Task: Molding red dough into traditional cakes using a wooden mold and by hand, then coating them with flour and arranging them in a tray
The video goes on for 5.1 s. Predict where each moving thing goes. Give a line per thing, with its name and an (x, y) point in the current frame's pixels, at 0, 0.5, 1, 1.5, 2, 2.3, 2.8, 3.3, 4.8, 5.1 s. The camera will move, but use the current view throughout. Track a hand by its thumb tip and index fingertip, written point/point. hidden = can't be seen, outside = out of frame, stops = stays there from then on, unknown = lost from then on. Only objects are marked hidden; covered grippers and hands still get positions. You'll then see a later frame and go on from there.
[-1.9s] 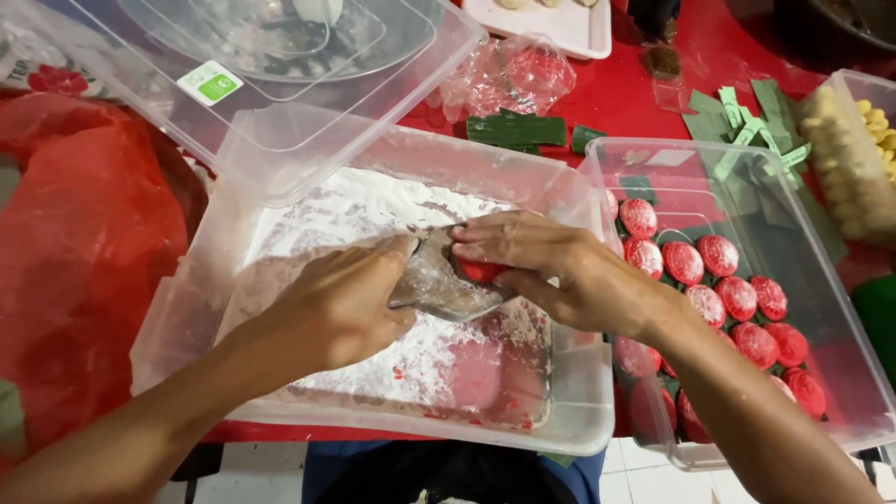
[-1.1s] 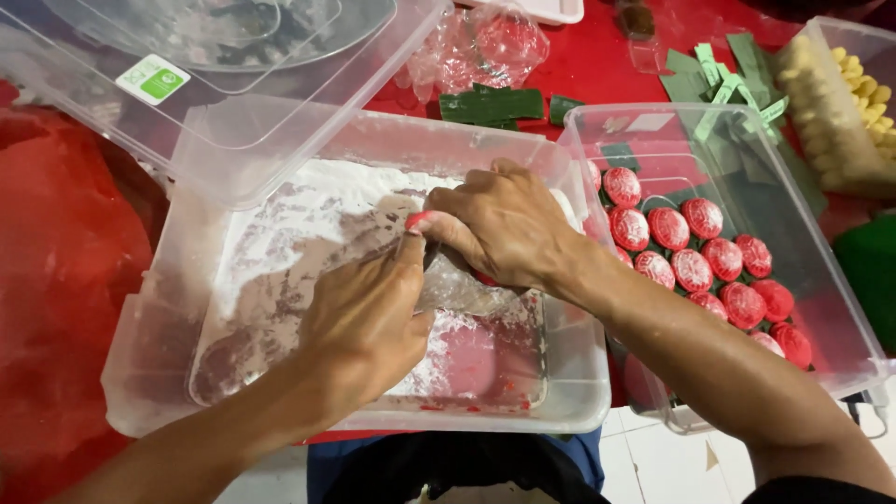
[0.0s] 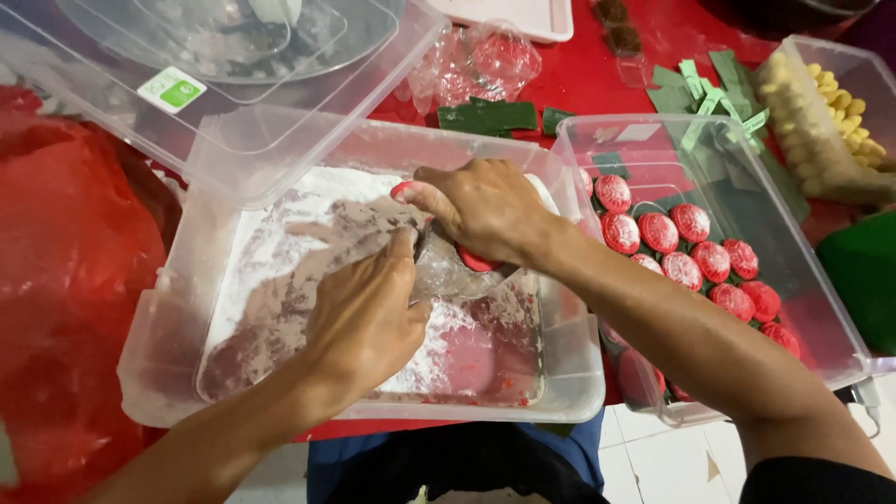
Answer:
wooden cake mold: (451, 269) (450, 263) (453, 265) (454, 267) (453, 259) (452, 260) (452, 265) (449, 250) (574, 209) (606, 172)
round red dough cake: (477, 259) (476, 254) (480, 255) (481, 252) (478, 242) (477, 240) (476, 249) (476, 230) hidden hidden
left hand: (414, 300)/(398, 236) (409, 297)/(395, 230) (413, 301)/(398, 235) (423, 301)/(407, 247) (415, 304)/(396, 242) (416, 303)/(392, 237) (418, 310)/(398, 250) (418, 299)/(395, 233) (490, 272)/(538, 209) (487, 246)/(546, 200)
right hand: (404, 177)/(429, 209) (411, 191)/(436, 213) (409, 185)/(427, 217) (400, 186)/(398, 197) (419, 177)/(421, 207) (425, 176)/(447, 202) (399, 193)/(431, 237) (419, 167)/(437, 212) (592, 209)/(547, 184) (606, 211)/(559, 195)

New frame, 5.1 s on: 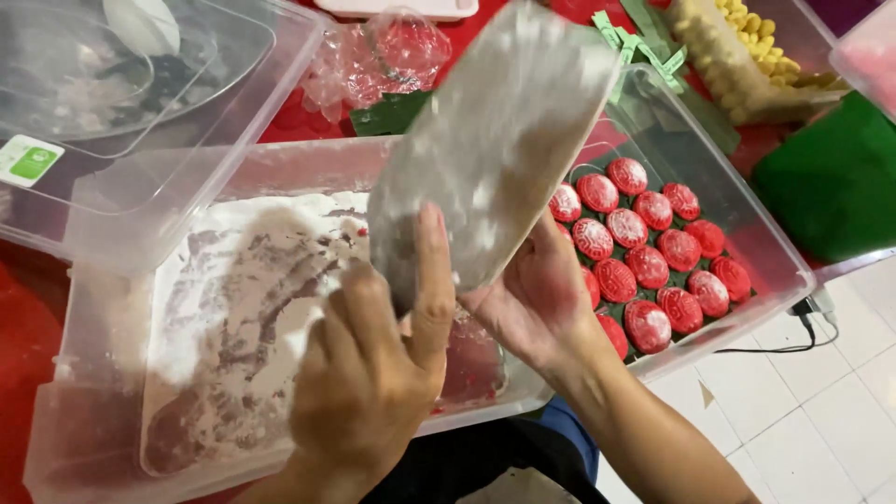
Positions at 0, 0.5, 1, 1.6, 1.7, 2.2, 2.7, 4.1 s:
wooden cake mold: (487, 157) (472, 207) (475, 235) (520, 187) (532, 161) (355, 329) (247, 361) hidden
round red dough cake: hidden hidden hidden hidden hidden (619, 195) (652, 140) (677, 135)
small banana leaf piece: (477, 96) (477, 96) (477, 96) (477, 96) (477, 96) (477, 96) (477, 96) (548, 53)
left hand: (384, 262)/(426, 203) (382, 295)/(425, 229) (396, 320)/(433, 252) (383, 288)/(426, 209) (364, 314)/(381, 204) (305, 396)/(292, 402) (258, 393)/(257, 319) (542, 51)/(558, 41)
right hand: (513, 191)/(460, 185) (509, 200)/(456, 192) (515, 209)/(457, 193) (531, 207)/(480, 201) (524, 211)/(482, 207) (627, 171)/(591, 171) (668, 121)/(637, 123) (683, 127)/(671, 111)

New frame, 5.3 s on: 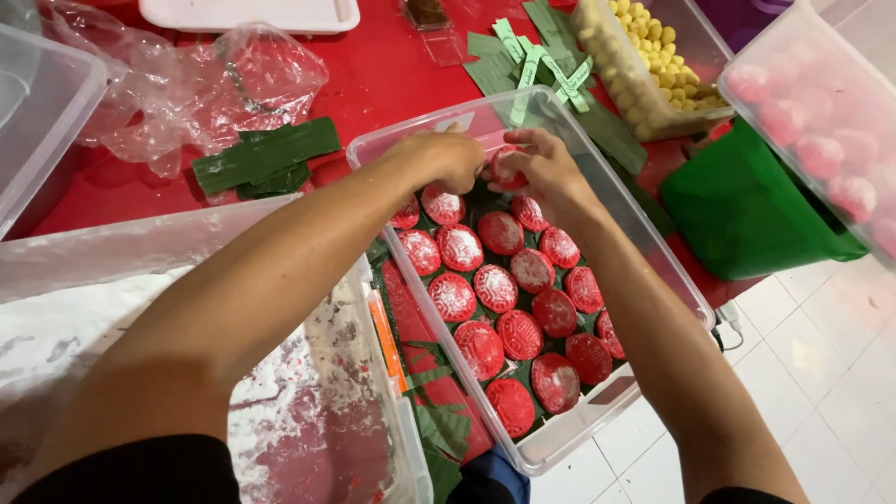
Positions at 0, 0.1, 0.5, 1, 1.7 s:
round red dough cake: (507, 168) (500, 171) (491, 181) (492, 187) (482, 186)
right hand: (499, 161)/(503, 135) (494, 164)/(498, 139) (487, 167)/(498, 137) (502, 174)/(491, 148) (491, 182)/(487, 126)

